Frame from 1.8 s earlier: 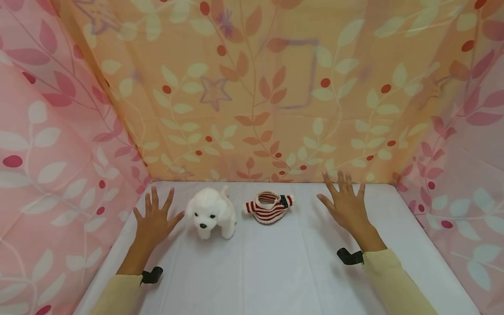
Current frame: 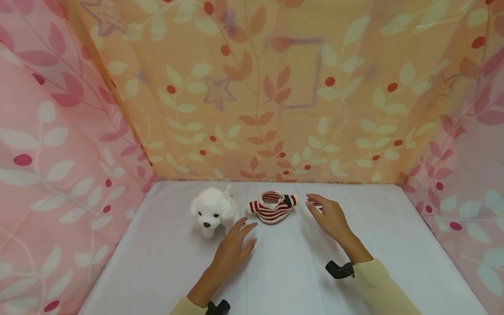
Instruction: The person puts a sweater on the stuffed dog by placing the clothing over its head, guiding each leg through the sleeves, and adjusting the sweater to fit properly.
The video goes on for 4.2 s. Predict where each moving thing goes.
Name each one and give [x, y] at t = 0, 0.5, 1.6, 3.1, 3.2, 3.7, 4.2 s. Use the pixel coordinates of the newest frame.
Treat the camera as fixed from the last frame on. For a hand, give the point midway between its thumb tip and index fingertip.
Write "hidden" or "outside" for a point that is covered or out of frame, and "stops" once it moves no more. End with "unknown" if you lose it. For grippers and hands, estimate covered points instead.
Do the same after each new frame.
red and white striped sweater: [272, 207] [272, 207] [274, 208] [277, 204] [276, 204] [260, 197] [237, 194]
left hand: [256, 233] [263, 214] [263, 203] [265, 197] [263, 196] [245, 190] [221, 185]
right hand: [306, 200] [296, 197] [284, 200] [288, 195] [288, 194] [273, 188] [249, 183]

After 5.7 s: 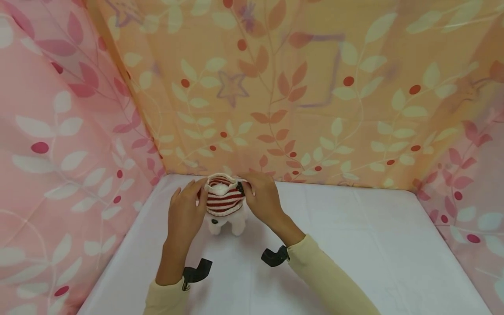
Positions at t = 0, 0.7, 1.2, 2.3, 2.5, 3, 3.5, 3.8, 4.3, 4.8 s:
red and white striped sweater: [224, 196] [224, 196] [221, 195] [220, 198] [220, 200] [221, 201] [220, 201] [219, 203] [219, 201] [223, 207]
left hand: [205, 186] [205, 181] [194, 173] [200, 196] [199, 200] [199, 212] [202, 214] stops
right hand: [238, 179] [245, 204] [239, 207] [240, 209] [243, 212] [241, 217] [234, 216] [234, 216] [233, 215] [237, 221]

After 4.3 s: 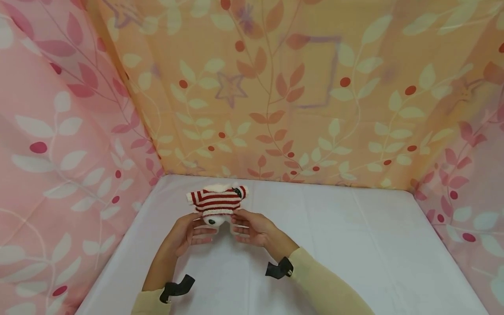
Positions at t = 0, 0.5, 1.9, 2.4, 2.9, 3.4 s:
white stuffed dog: [218, 219] [218, 219] [218, 219] [218, 219] [211, 214] [199, 219]
red and white striped sweater: [217, 201] [221, 207] [221, 213] [221, 216] [220, 219] [221, 222]
left hand: [203, 214] [203, 215] [185, 204] [207, 192] [211, 200] [214, 202]
right hand: [231, 214] [235, 221] [251, 202] [229, 192] [225, 199] [226, 202]

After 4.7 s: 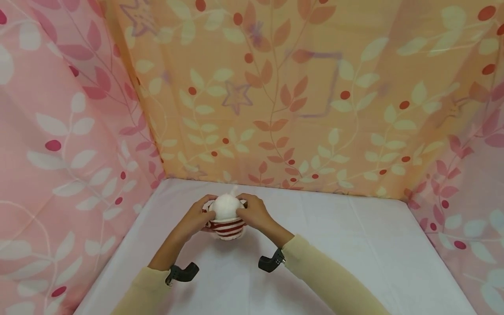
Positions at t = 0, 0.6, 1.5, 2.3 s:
left hand: [215, 208] [216, 213] [221, 213] [206, 217]
right hand: [235, 207] [243, 211] [249, 211] [239, 191]

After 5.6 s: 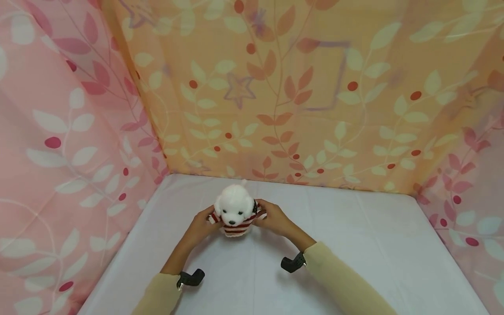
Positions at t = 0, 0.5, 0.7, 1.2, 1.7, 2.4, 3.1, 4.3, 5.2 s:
white stuffed dog: [236, 209] [236, 207] [240, 206] [255, 210] [275, 229] [279, 238] stops
red and white striped sweater: [237, 227] [236, 225] [240, 223] [254, 218] [273, 220] [278, 219] stops
left hand: [222, 215] [226, 217] [230, 219] [242, 227] [258, 237] [262, 233] [264, 237] [263, 225] [269, 223]
right hand: [249, 213] [246, 213] [249, 210] [265, 219] [286, 230] [294, 235] [296, 239] [270, 237] [277, 223]

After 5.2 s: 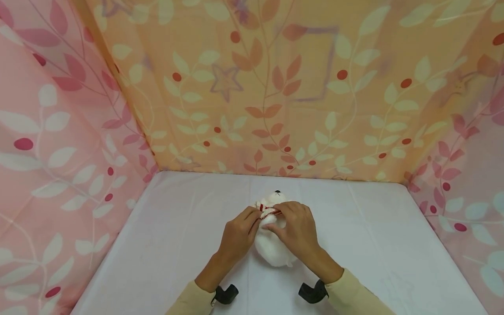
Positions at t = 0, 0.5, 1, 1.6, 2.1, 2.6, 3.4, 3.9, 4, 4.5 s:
left hand: [261, 219] [260, 220] [262, 224] [261, 222] [266, 230] [254, 212] [255, 214] [257, 216] stops
right hand: [268, 219] [267, 218] [269, 215] [268, 219] [274, 216] [276, 219] [277, 213] [269, 214] stops

